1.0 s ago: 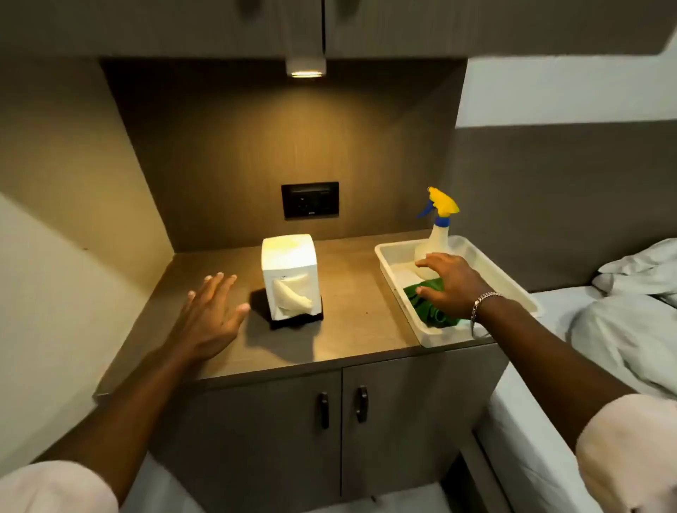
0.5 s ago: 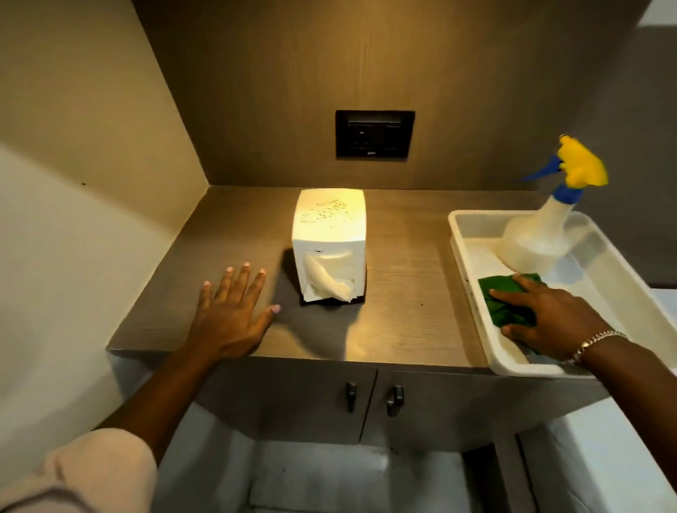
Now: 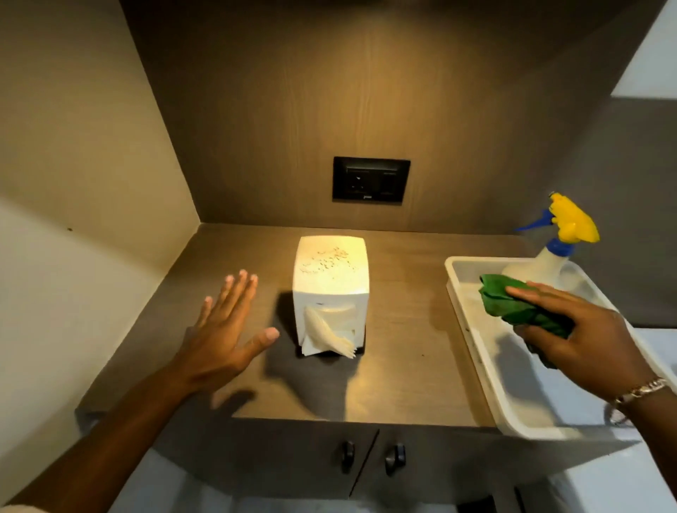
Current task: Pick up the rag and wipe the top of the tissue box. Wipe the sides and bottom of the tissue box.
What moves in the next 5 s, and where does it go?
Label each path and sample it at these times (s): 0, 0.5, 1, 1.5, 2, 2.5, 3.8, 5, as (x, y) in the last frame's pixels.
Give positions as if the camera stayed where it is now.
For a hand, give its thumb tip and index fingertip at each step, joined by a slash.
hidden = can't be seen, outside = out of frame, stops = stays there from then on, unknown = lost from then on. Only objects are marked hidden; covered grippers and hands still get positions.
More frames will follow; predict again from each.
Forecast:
green rag: (523, 309) (326, 243) (326, 253) (342, 252) (372, 282) (419, 334) (400, 332) (440, 471)
white tissue box: (331, 295) (337, 294) (332, 292) (336, 291) (333, 292) (340, 311) (348, 310) (348, 327)
left hand: (273, 328)/(248, 272) (306, 300)/(313, 221) (308, 302)/(318, 230) (310, 302)/(319, 228) (305, 303)/(317, 228) (325, 319)/(388, 253) (361, 272)/(377, 245) (417, 296)/(349, 291)
right hand: (517, 333)/(508, 287) (343, 269)/(324, 231) (328, 275)/(330, 265) (358, 271)/(340, 263) (386, 313)/(361, 301) (402, 330)/(407, 303) (357, 340)/(369, 309) (408, 411)/(417, 380)

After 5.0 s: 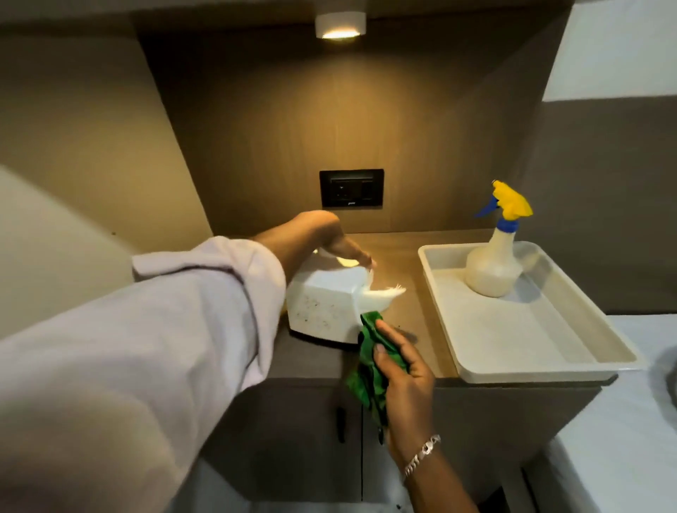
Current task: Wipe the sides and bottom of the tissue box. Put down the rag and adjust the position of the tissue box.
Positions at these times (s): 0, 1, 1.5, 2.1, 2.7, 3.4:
green rag: (374, 365) (303, 314) (319, 323) (234, 325) (477, 324) (512, 316)
left hand: (378, 264)/(328, 268) (352, 274)/(382, 252) (353, 277)/(386, 258) (351, 276)/(380, 253) (367, 277)/(351, 241) (350, 303)/(301, 285)
right hand: (371, 351)/(375, 324) (308, 328)/(324, 305) (340, 330)/(359, 315) (242, 349)/(249, 317) (466, 325)/(470, 302) (363, 229)/(360, 272)

